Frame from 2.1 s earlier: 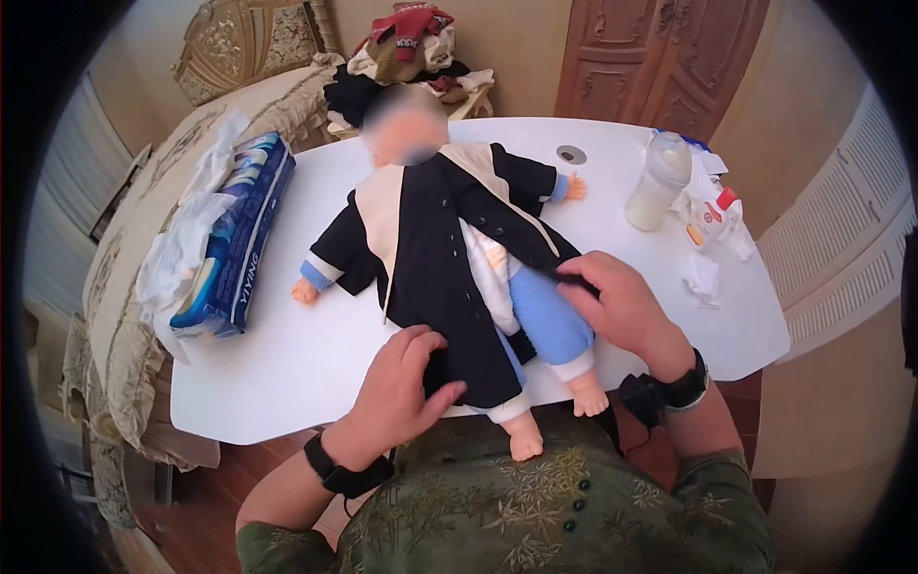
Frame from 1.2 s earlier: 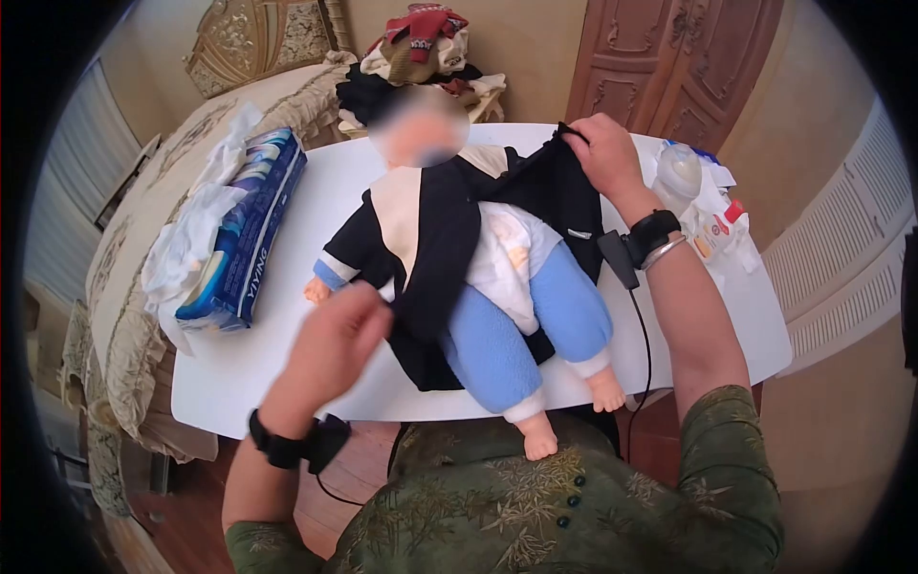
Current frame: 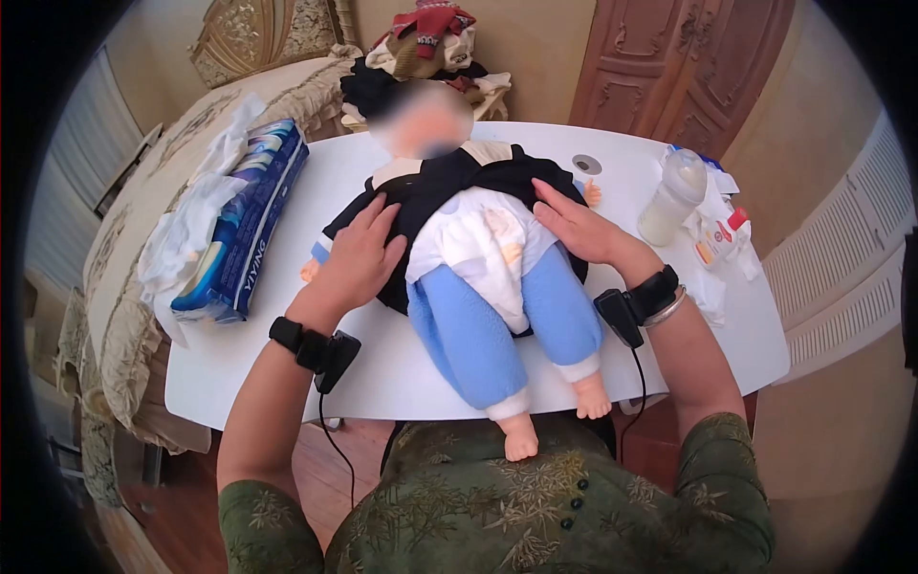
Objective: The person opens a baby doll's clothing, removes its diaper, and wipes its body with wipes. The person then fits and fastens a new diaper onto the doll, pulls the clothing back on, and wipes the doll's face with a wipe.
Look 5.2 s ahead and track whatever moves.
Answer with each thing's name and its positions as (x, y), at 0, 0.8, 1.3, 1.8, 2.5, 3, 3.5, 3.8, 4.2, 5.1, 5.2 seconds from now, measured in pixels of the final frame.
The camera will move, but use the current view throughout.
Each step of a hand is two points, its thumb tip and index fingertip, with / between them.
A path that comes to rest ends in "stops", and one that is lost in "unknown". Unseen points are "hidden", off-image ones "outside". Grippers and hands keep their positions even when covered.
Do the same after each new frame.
baby doll in blue outfit: (470, 247) (470, 247) (463, 256) (463, 245) (464, 228) (458, 214) (467, 248) stops
black doll coat with cream collar: (450, 175) (445, 177) (440, 175) (440, 175) (440, 175) (428, 162) (443, 182) (442, 184) (438, 177) (446, 168) (446, 169)
left hand: (399, 243)/(394, 206) (389, 260)/(392, 240) (426, 294)/(435, 301) (412, 264)/(457, 281) (441, 269)/(492, 285) (452, 303)/(463, 270) (400, 253)/(407, 247) (386, 210)/(400, 220) (388, 211)/(397, 193) (392, 227)/(395, 202) (390, 224)/(397, 199)
right hand: (538, 206)/(536, 184) (538, 218)/(547, 197) (553, 284)/(539, 283) (570, 257)/(533, 283) (619, 263)/(535, 271) (651, 237)/(563, 233) (643, 324)/(585, 338) (590, 278)/(574, 262) (524, 191)/(514, 160) (528, 170)/(527, 166) (511, 193)/(504, 185)

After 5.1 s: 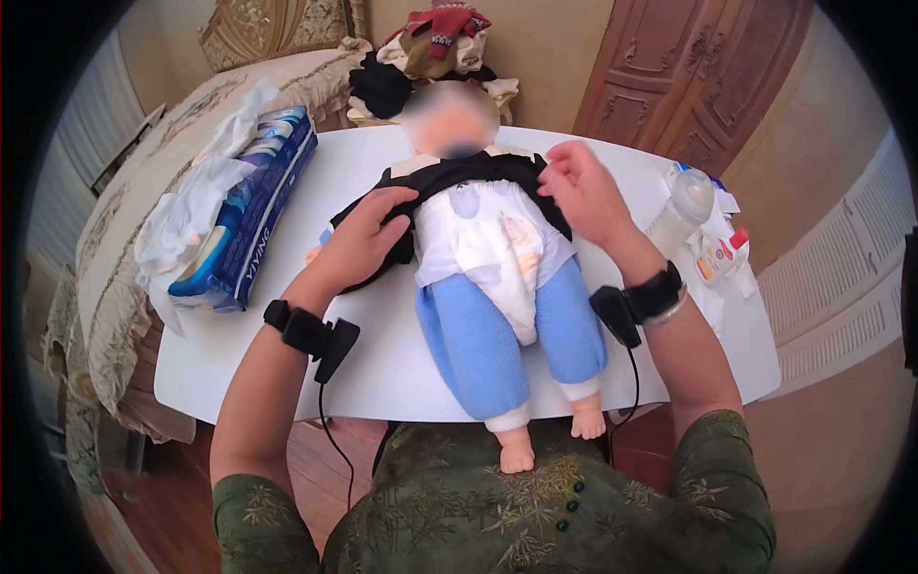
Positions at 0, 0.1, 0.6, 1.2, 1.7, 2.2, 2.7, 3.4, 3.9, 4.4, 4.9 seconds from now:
black doll coat with cream collar: (468, 169) (468, 171) (468, 169) (456, 165) (420, 183) stops
white stained diaper: (498, 251) (498, 251) (498, 251) (498, 251) (538, 245) (593, 244) (606, 237) (420, 258) (415, 256) (397, 265) (396, 264)
left hand: (408, 224)/(412, 199) (406, 221)/(414, 197) (402, 246)/(410, 215) (406, 225)/(397, 181) (495, 227)/(511, 201) (487, 239)/(507, 205) (432, 213)/(441, 194) (407, 235)/(419, 244) (396, 234)/(402, 222) (392, 218)/(390, 190) (406, 213)/(420, 221)
right hand: (548, 179)/(546, 174) (531, 199)/(524, 192) (539, 210)/(529, 201) (530, 213)/(519, 218) (524, 226)/(510, 227) (563, 192)/(559, 200) (575, 158)/(555, 153) (504, 258)/(487, 245) stops

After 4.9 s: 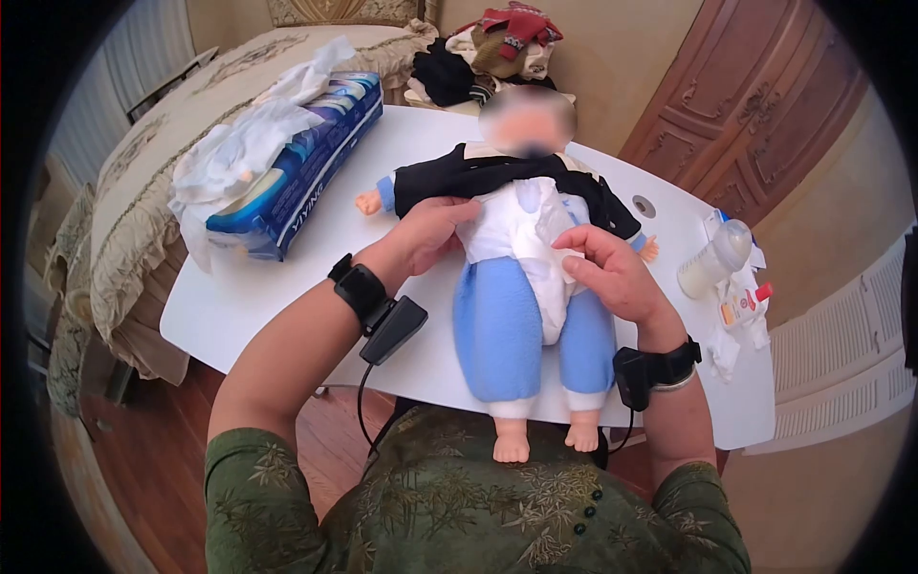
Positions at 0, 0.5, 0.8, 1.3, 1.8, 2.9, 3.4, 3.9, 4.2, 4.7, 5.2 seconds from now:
white stained diaper: (526, 243) (532, 242) (546, 239) stops
left hand: (477, 201)/(487, 211) (481, 234)/(494, 234) (501, 241)/(513, 243) (517, 238)/(512, 209) (486, 233)/(478, 230) (496, 220)/(505, 224) (495, 226)/(496, 219) (494, 260)/(499, 268) (484, 224)/(494, 232) (493, 237)/(499, 241) (488, 238)/(492, 238)
right hand: (567, 264)/(552, 251) (570, 264)/(557, 250) (586, 261)/(575, 247) (586, 262)/(575, 249) (580, 263)/(568, 250) (586, 260)/(574, 251) (586, 262)/(574, 252) (579, 263)/(567, 252) stops

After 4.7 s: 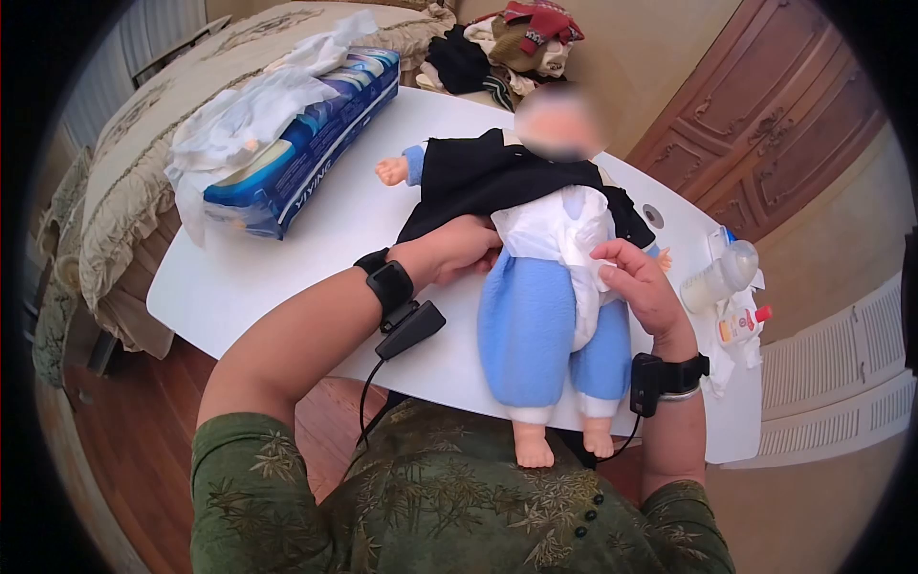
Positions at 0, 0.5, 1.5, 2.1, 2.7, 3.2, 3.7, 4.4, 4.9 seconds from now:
white stained diaper: (567, 244) (569, 246) (644, 352) (620, 375) (613, 424) (608, 405) (638, 418) (639, 397) (639, 397)
left hand: (511, 235)/(516, 240) (504, 235)/(508, 235) (587, 417)/(581, 421) (577, 475)/(574, 476) (567, 402)/(582, 391) (574, 364)/(574, 354) (566, 381)/(571, 370) (582, 314)/(626, 282) (563, 259)/(558, 211)
right hand: (602, 271)/(590, 259) (599, 270)/(587, 259) (704, 377)/(703, 375) (638, 439)/(639, 439) (628, 368)/(619, 342) (605, 429)/(608, 406) (646, 239)/(644, 239) (646, 288)/(647, 292) (628, 230)/(611, 222)

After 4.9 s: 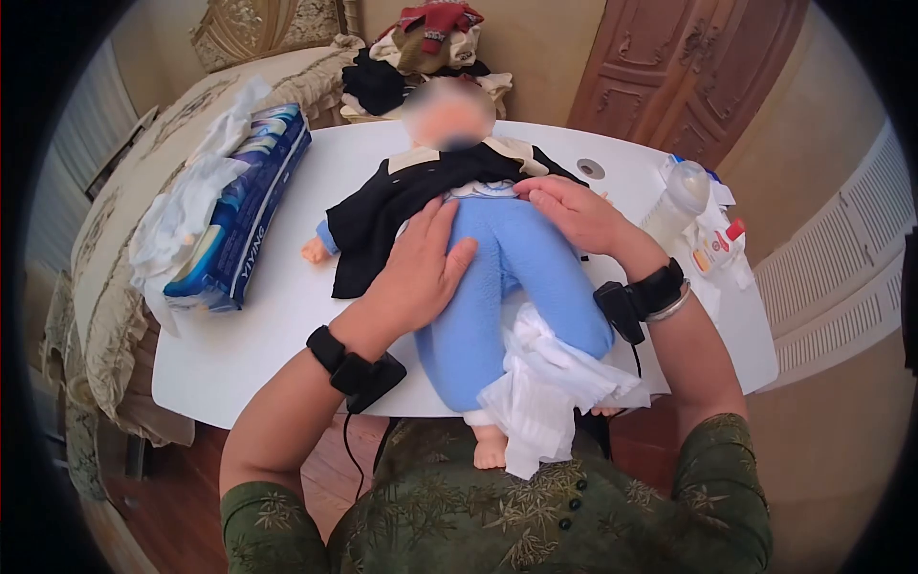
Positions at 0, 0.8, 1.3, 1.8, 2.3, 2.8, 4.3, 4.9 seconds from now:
baby doll in blue outfit: (488, 241) (483, 234) (484, 225) (484, 225) (489, 222) (489, 218) (523, 210) (513, 208)
black doll coat with cream collar: (448, 175) (444, 167) (458, 158) (455, 151) (465, 168) stops
crumpled white wipe: (706, 301) (706, 301) (706, 301) (706, 301) (706, 301) (706, 301) (604, 165) (576, 169)
left hand: (468, 248)/(453, 204) (392, 270)/(400, 243) (410, 204)/(414, 164) (388, 221)/(397, 174) (422, 240)/(437, 195) (407, 279)/(412, 230) (552, 318)/(591, 299) (551, 311)/(581, 293)
right hand: (534, 196)/(520, 193) (537, 196)/(532, 184) (539, 187)/(544, 173) (543, 176)/(551, 163) (544, 197)/(540, 190) (581, 232)/(572, 208) (618, 179)/(626, 179) (602, 204)/(596, 198)

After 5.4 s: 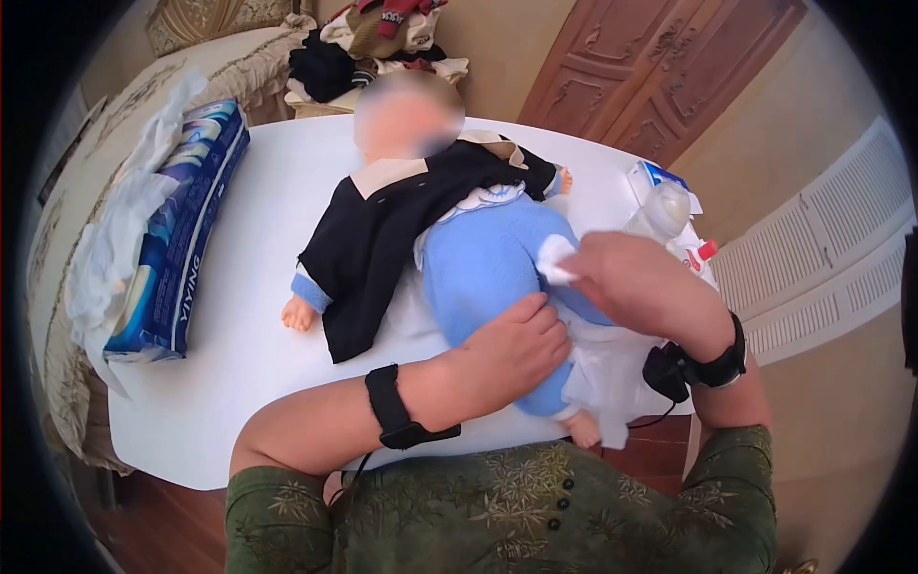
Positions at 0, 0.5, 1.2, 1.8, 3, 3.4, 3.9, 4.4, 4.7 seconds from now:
baby doll in blue outfit: (480, 247) (485, 248) (486, 245) (498, 239) (531, 247) (531, 245) (551, 250) (596, 259) (612, 265)
crumpled white wipe: (556, 260) (558, 285) (571, 275) (575, 293) (555, 295) (577, 330) (572, 326) (592, 311) (554, 300)
left hand: (537, 360)/(556, 341) (542, 372)/(568, 343) (543, 370)/(554, 354) (538, 371)/(554, 353) (547, 386)/(562, 364) (546, 385)/(563, 364) (539, 385)/(574, 372) (517, 401)/(570, 365) (519, 403)/(572, 366)
right hand: (587, 279)/(569, 272) (580, 319)/(561, 306) (592, 293)/(582, 281) (593, 308)/(585, 301) (566, 297)/(559, 291) (605, 358)/(603, 356) (587, 358)/(570, 343) (601, 323)/(590, 312) (544, 333)/(547, 312)

